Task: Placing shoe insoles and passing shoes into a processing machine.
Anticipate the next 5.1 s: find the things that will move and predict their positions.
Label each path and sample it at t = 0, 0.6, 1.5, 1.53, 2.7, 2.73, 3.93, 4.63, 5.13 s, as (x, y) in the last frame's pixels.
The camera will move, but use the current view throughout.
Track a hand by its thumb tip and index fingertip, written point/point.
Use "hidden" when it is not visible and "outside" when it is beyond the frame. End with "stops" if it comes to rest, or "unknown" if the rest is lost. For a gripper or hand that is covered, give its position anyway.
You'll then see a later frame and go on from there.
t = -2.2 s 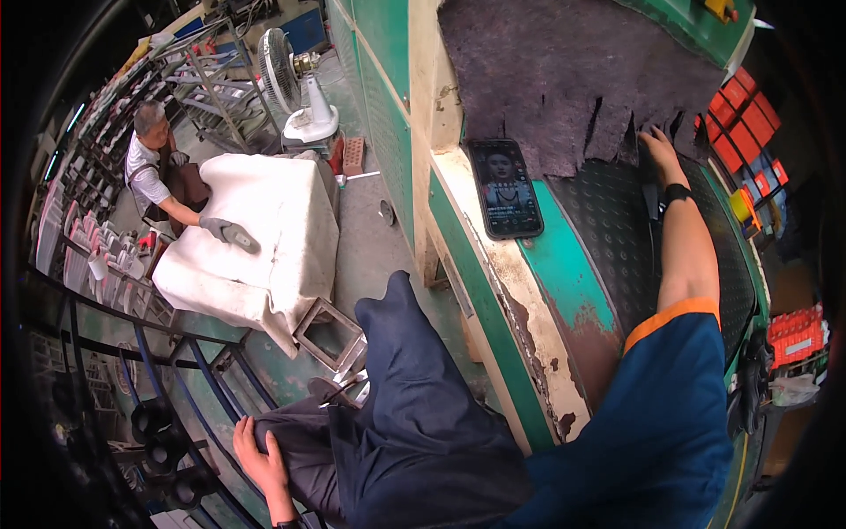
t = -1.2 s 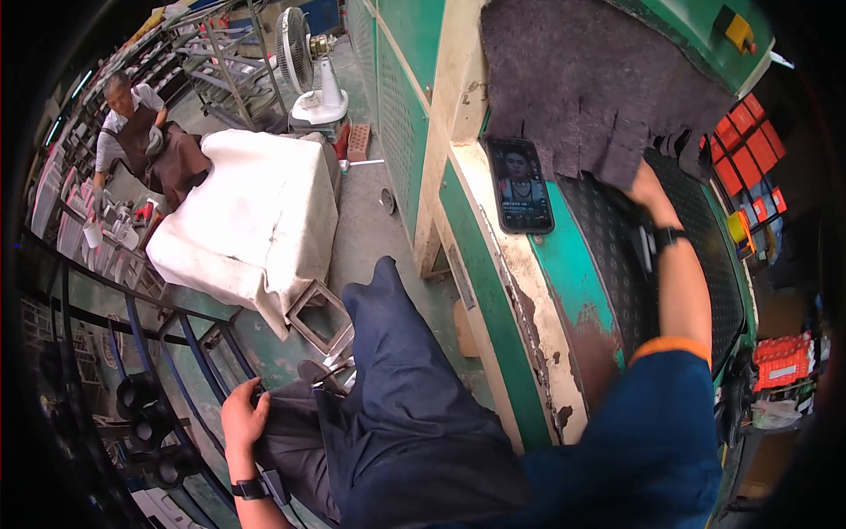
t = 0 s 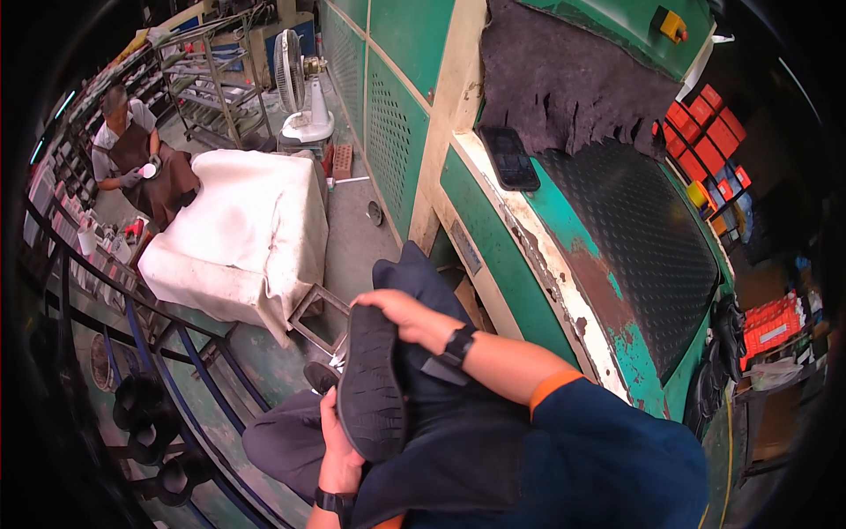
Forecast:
black shoe: (371, 384) (351, 407) (359, 410) (358, 409) (360, 410) (360, 411) (357, 430) (349, 429) (344, 432)
left hand: (333, 389)/(372, 371) (285, 363)/(290, 358) (306, 366)/(335, 361) (307, 365)/(336, 361) (308, 363)/(325, 351) (307, 363)/(324, 351) (298, 384)/(310, 375) (313, 441)/(360, 408) (303, 459)/(342, 424)
right hand: (359, 297)/(355, 308) (322, 342)/(317, 350) (332, 349)/(326, 358) (332, 348)/(326, 357) (334, 342)/(331, 358) (332, 344)/(329, 360) (312, 384)/(313, 390) (297, 344)/(292, 376) (304, 340)/(305, 351)

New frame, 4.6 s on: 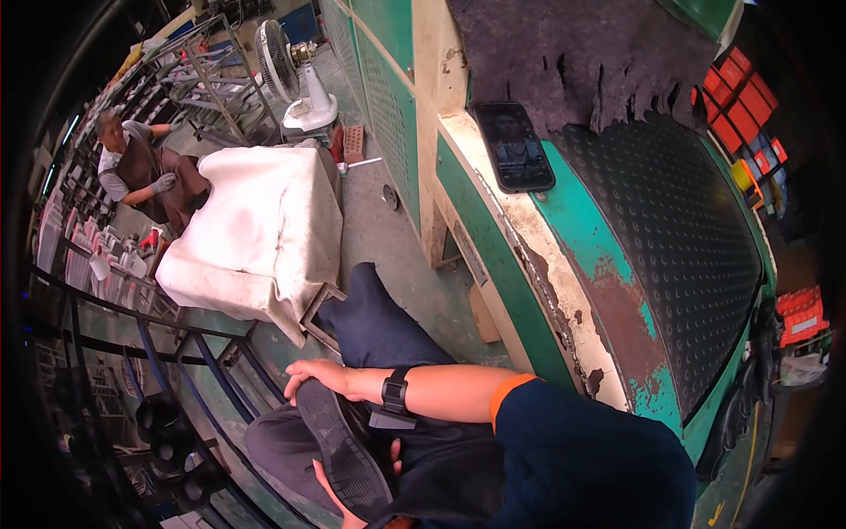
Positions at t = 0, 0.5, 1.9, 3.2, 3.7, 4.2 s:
black shoe: (344, 450) (335, 456) (264, 508) hidden hidden hidden
left hand: (308, 460)/(355, 430) (293, 483)/(335, 446) (294, 511)/(291, 508) (209, 504)/(207, 510) (273, 424)/(264, 412) (275, 414)/(268, 404)
right hand: (289, 366)/(289, 395) (297, 360)/(302, 368) (280, 488)/(266, 480) (601, 31)/(585, 33) (577, 96)/(585, 87) (619, 76)/(624, 74)

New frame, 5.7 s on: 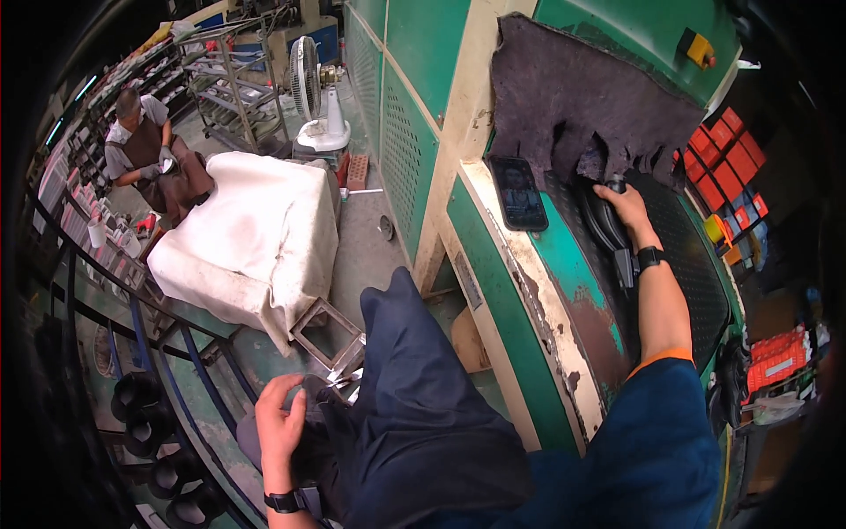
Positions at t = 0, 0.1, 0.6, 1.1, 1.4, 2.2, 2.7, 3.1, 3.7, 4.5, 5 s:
black shoe: (601, 216) (616, 229) (413, 376) (354, 415) (356, 422) (354, 427) (344, 432) (342, 439) (342, 449) (336, 425) (326, 438)
left hand: (300, 395)/(298, 381) (312, 398)/(313, 381) (345, 432)/(365, 349) (321, 423)/(344, 410) (316, 410)/(309, 396) (308, 381)/(315, 367) (281, 380)/(305, 369) (290, 379)/(309, 379) (287, 395)/(301, 390) (304, 421)/(328, 412) (306, 447)/(326, 438)
right hand: (600, 189)/(607, 189) (615, 204)/(621, 206) (496, 253)/(450, 238) (340, 342)/(333, 349) (331, 349)/(331, 363) (337, 358)/(338, 374) (306, 380)/(305, 386) (306, 389)/(304, 397) (303, 400)/(310, 405) (300, 346)/(294, 372) (301, 353)/(288, 364)

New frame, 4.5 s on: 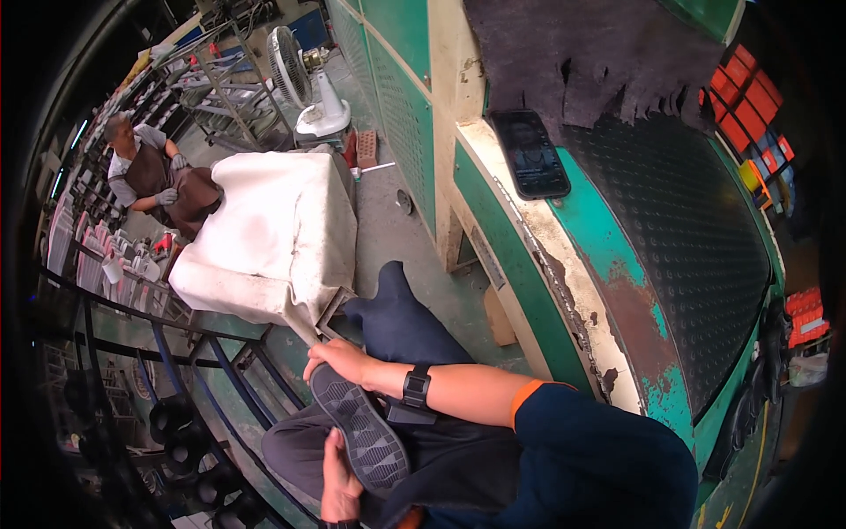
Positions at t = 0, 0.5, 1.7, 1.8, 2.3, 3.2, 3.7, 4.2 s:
black shoe: (360, 428) (350, 443) (241, 505) (274, 509) outside hidden hidden hidden
olive green shoe last: hidden hidden (307, 383) (283, 318) (252, 246) (252, 246) hidden hidden
left hand: (328, 427)/(353, 414) (331, 454)/(351, 442) outside/(245, 500) outside/(272, 505) outside/(329, 524) outside outside (303, 441)/(284, 423)
right hand: (312, 354)/(310, 379) (315, 359)/(305, 372) (332, 398)/(311, 394) (279, 344)/(269, 344) (306, 512)/(308, 514) (205, 436)/(215, 436) (668, 65)/(653, 64) unknown

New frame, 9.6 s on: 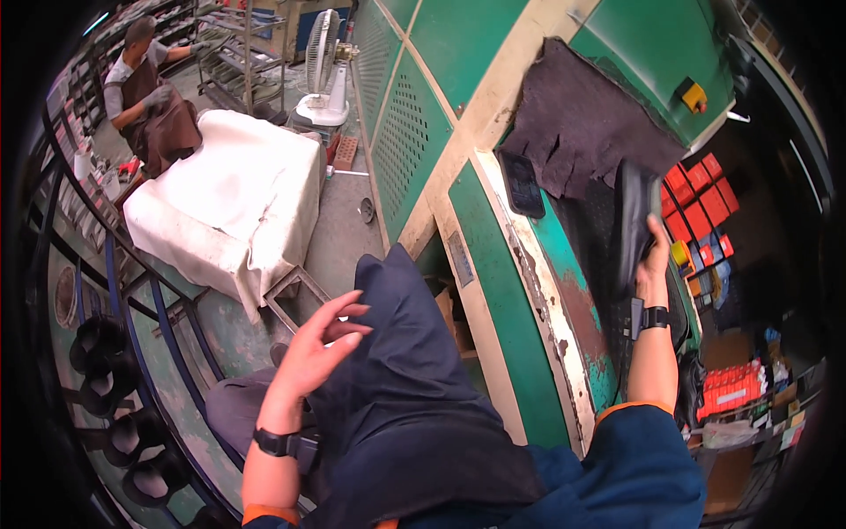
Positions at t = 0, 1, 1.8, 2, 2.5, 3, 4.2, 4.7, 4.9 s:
black shoe: (634, 227) (338, 390) (329, 395) (328, 397) (325, 398) (328, 409) (323, 403) (312, 401) (318, 408)
left hand: (356, 337)/(355, 296) (314, 405)/(304, 383) (300, 341)/(306, 336) (296, 344)/(302, 337) (273, 346)/(300, 341) (282, 341)/(306, 338) (269, 351)/(290, 344) (298, 413)/(323, 399) (297, 449)/(303, 425)
right hand: (651, 216)/(634, 212) (325, 313)/(316, 328) (326, 328)/(315, 340) (324, 329)/(312, 342) (296, 325)/(293, 346) (299, 346)/(290, 354) (289, 330)/(281, 342) (289, 316)/(275, 320) (303, 307)/(275, 321)

